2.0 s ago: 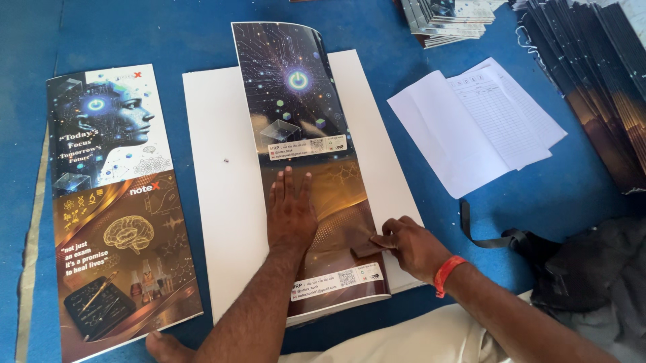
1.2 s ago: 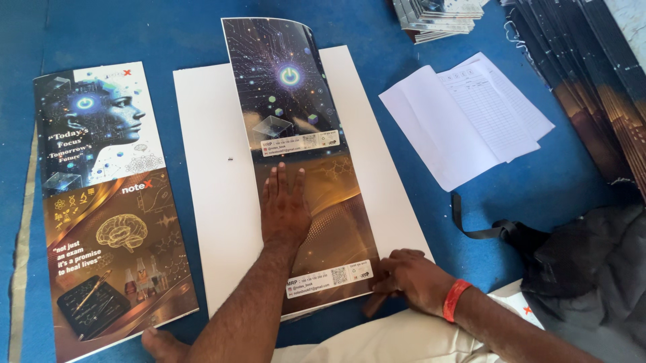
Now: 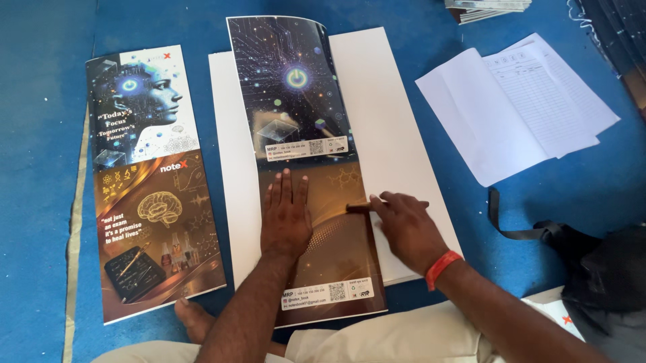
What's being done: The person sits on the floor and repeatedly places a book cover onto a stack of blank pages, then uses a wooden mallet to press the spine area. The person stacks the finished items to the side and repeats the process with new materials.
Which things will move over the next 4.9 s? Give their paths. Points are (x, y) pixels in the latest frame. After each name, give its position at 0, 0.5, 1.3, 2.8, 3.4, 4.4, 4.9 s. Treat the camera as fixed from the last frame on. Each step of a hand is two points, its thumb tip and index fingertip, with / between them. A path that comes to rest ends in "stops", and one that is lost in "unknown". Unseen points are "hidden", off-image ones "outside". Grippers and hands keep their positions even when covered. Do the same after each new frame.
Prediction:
brown wooden pressing bar: (382, 207) (379, 194) (371, 137) (366, 130) (366, 119) (362, 92) (360, 78)
right hand: (379, 224)/(374, 198) (359, 232)/(366, 192) (359, 187)/(362, 139) (367, 174)/(348, 146) (357, 157)/(345, 131) (351, 131)/(342, 104) (349, 116)/(339, 91)

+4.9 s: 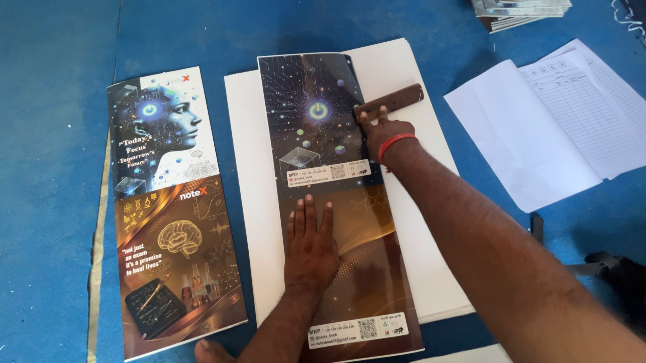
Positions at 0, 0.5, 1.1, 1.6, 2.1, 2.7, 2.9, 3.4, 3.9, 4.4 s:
brown wooden pressing bar: (389, 103) (388, 89) (385, 74) (380, 64) (398, 60) (458, 175) (472, 209) (506, 226) stops
printed notebook cover with pages: (331, 194) (333, 193) (333, 192) (331, 191) (329, 190) (329, 197) (326, 205) (334, 220) (528, 159) (429, 231)
left hand: (327, 237)/(326, 203) (328, 236)/(326, 203) (330, 239)/(327, 204) (327, 238)/(323, 204) (326, 235)/(322, 202) (322, 235)/(321, 204) (321, 239)/(317, 210) (328, 308)/(300, 282) (299, 307)/(286, 287) (318, 313)/(306, 291)
right hand: (375, 138)/(364, 112) (361, 152)/(363, 96) (348, 139)/(361, 82) (346, 103)/(355, 69) (380, 83)/(373, 63) (442, 182)/(427, 160) (462, 224)/(454, 195) (372, 293)/(383, 266) (617, 293)/outside (429, 290)/(418, 262)

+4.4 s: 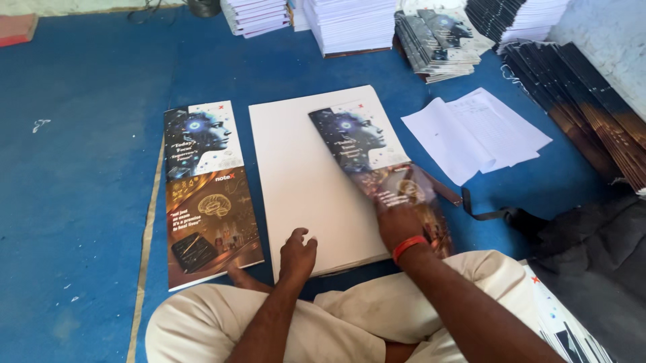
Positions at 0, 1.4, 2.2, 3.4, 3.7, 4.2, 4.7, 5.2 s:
printed notebook cover with pages: (382, 176) (321, 186) (333, 175) (332, 143) (262, 128) (197, 176) stops
left hand: (314, 238)/(305, 231) (318, 233)/(317, 224) (321, 238)/(322, 238) (283, 238)/(305, 243) (296, 234)/(309, 241) (307, 243)/(311, 245) (309, 249)/(308, 245) (314, 249)/(302, 234)
right hand: (385, 214)/(378, 200) (356, 234)/(356, 216) (385, 226)/(382, 226) (367, 200)/(370, 178) (300, 189)/(301, 165) (260, 238)/(261, 227) (346, 215)/(347, 206) (423, 217)/(424, 201)

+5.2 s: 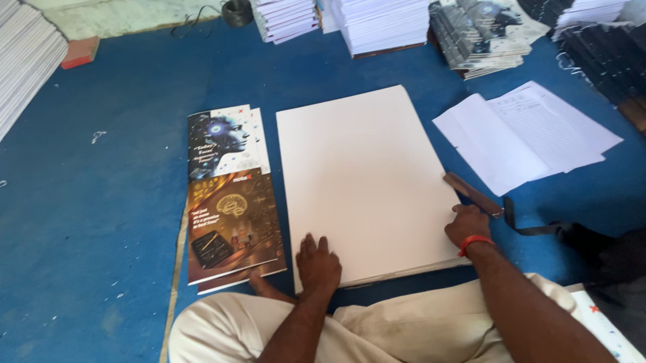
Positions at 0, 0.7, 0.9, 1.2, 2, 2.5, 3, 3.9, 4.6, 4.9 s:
printed notebook cover with pages: (363, 176) (369, 176) (368, 174) (369, 175) (371, 176) (371, 159) (368, 151) (365, 158) stops
left hand: (333, 254)/(322, 237) (343, 253)/(327, 235) (348, 254)/(332, 234) (351, 256)/(333, 235) (368, 252)/(356, 224) (328, 182)/(329, 174) (376, 163)/(368, 138) (361, 180)/(353, 160) (332, 162)/(322, 165) (327, 163)/(327, 168)
right hand: (454, 224)/(455, 207) (461, 213)/(475, 205) (466, 212)/(475, 206) (471, 209)/(476, 203) (400, 178)/(406, 167) (343, 218)/(341, 213) (333, 219)/(335, 213) (356, 169)/(363, 133) (345, 178)/(357, 141) (345, 179)/(358, 142)

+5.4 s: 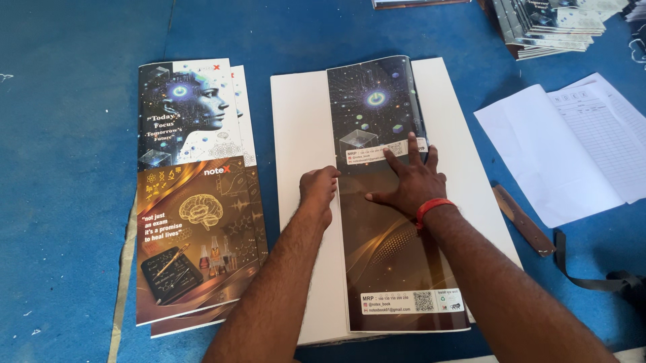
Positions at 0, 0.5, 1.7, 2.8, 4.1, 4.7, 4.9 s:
brown wooden pressing bar: (523, 220) (523, 220) (523, 220) (509, 196) (434, 180) (443, 210) (448, 220)
left hand: (337, 172)/(335, 176) (335, 172)/(336, 175) (377, 189)/(364, 168) (379, 193)/(366, 168) (377, 197)/(370, 170) stops
right hand: (367, 203)/(386, 150) (366, 204)/(385, 152) (377, 197)/(385, 152) (509, 205)/(512, 202) (430, 189)/(419, 177) (449, 219)/(430, 204) (455, 228)/(433, 215)

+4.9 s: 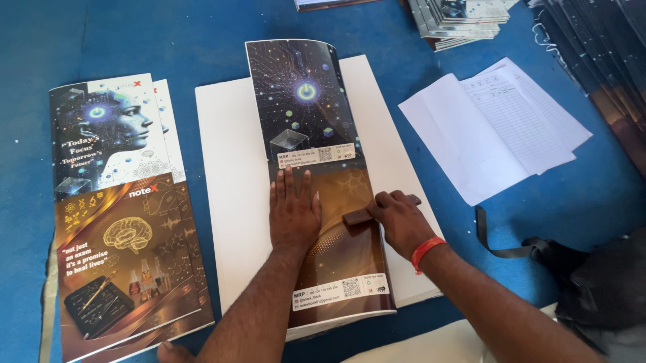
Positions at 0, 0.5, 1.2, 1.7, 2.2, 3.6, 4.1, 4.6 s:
brown wooden pressing bar: (381, 210) (388, 233) (393, 270) (396, 307) (382, 249) (349, 164) (345, 144) (340, 127)
printed notebook cover with pages: (319, 173) (320, 174) (319, 173) (321, 178) (305, 189) (297, 196) stops
left hand: (317, 195)/(306, 170) (317, 195)/(305, 171) (317, 196)/(306, 171) (317, 198)/(306, 175) (303, 210)/(293, 186) (294, 222)/(284, 195) stops
right hand: (388, 217)/(368, 206) (399, 239)/(378, 229) (407, 274)/(387, 266) (413, 307)/(393, 303) (394, 264)/(376, 247) (343, 203)/(341, 173) (345, 179)/(337, 152) (338, 162)/(332, 136)

